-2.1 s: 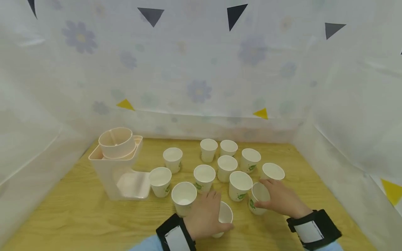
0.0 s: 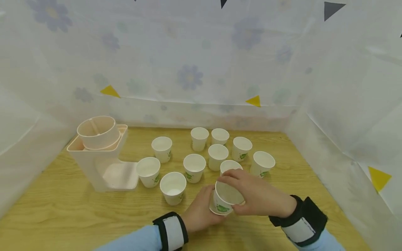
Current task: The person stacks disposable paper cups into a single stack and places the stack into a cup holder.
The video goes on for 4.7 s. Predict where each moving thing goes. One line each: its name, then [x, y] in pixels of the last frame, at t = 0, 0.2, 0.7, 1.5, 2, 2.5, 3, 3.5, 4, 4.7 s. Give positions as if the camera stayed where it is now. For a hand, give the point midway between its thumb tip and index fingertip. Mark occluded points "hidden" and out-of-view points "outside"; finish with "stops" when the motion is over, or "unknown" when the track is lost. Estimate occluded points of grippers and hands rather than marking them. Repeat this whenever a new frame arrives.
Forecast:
white paper cup: [227, 196] [226, 198] [226, 200] [224, 203] [225, 202] [224, 199] [224, 198] [224, 198] [223, 204] hidden
white paper cup: [231, 169] [231, 169] [231, 169] [231, 169] [230, 172] [229, 172] [232, 172] [238, 169] [232, 181] [228, 189]
right hand: [226, 194] [226, 196] [226, 199] [223, 201] [229, 171] [231, 170] [235, 170] [240, 165] [233, 179] [229, 189]

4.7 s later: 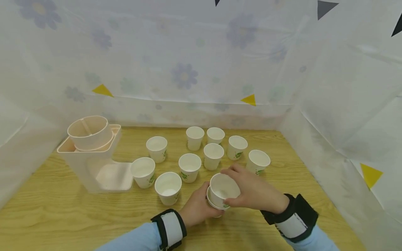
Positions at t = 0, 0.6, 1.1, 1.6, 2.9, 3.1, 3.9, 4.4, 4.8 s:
white paper cup: [223, 190] [219, 192] [218, 194] [220, 195] [221, 195] [221, 194] [219, 201] hidden hidden
white paper cup: [258, 162] [258, 162] [258, 162] [258, 162] [246, 166] [238, 166] [221, 184] [217, 188] [215, 190]
right hand: [224, 188] [220, 193] [219, 196] [224, 181] [247, 158] [239, 160] [222, 180] [218, 186] [216, 190]

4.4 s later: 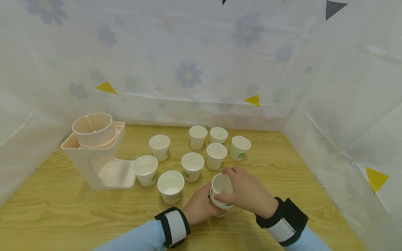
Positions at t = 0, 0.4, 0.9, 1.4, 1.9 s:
right hand: [221, 186] [219, 190] [218, 193] [240, 141] [241, 140]

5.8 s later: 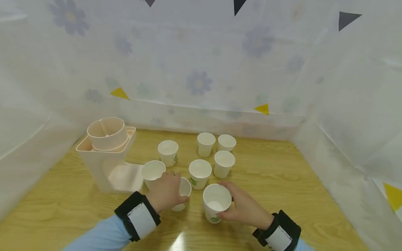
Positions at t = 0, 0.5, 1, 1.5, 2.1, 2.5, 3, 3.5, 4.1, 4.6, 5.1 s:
white paper cup: [215, 213] [208, 212] [208, 212] [208, 212] [208, 215] [208, 216] [207, 217] [207, 213] stops
white paper cup: [182, 194] [179, 194] [190, 176] [216, 180] [215, 193] [215, 196] [215, 200] [211, 197] stops
white paper cup: [153, 173] [153, 173] [153, 173] [153, 173] [153, 173] [153, 173] [153, 173] [153, 173] [157, 177] [178, 174] [188, 173]
left hand: [185, 191] [183, 187] [193, 168] [219, 174] [218, 189] [218, 194] [218, 199] [195, 172] [159, 173] [179, 163] [188, 166]

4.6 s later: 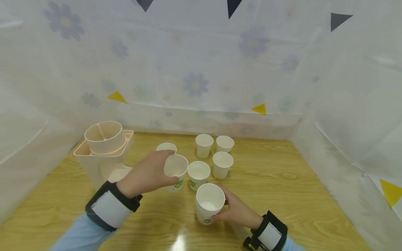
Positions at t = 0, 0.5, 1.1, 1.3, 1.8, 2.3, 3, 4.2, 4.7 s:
white paper cup: [175, 173] [185, 172] [178, 175] [178, 176] [188, 176] [203, 182] [214, 197] [214, 199] [210, 198]
left hand: [177, 165] [186, 167] [180, 170] [180, 170] [191, 168] [206, 175] [216, 195] [219, 199] [201, 167]

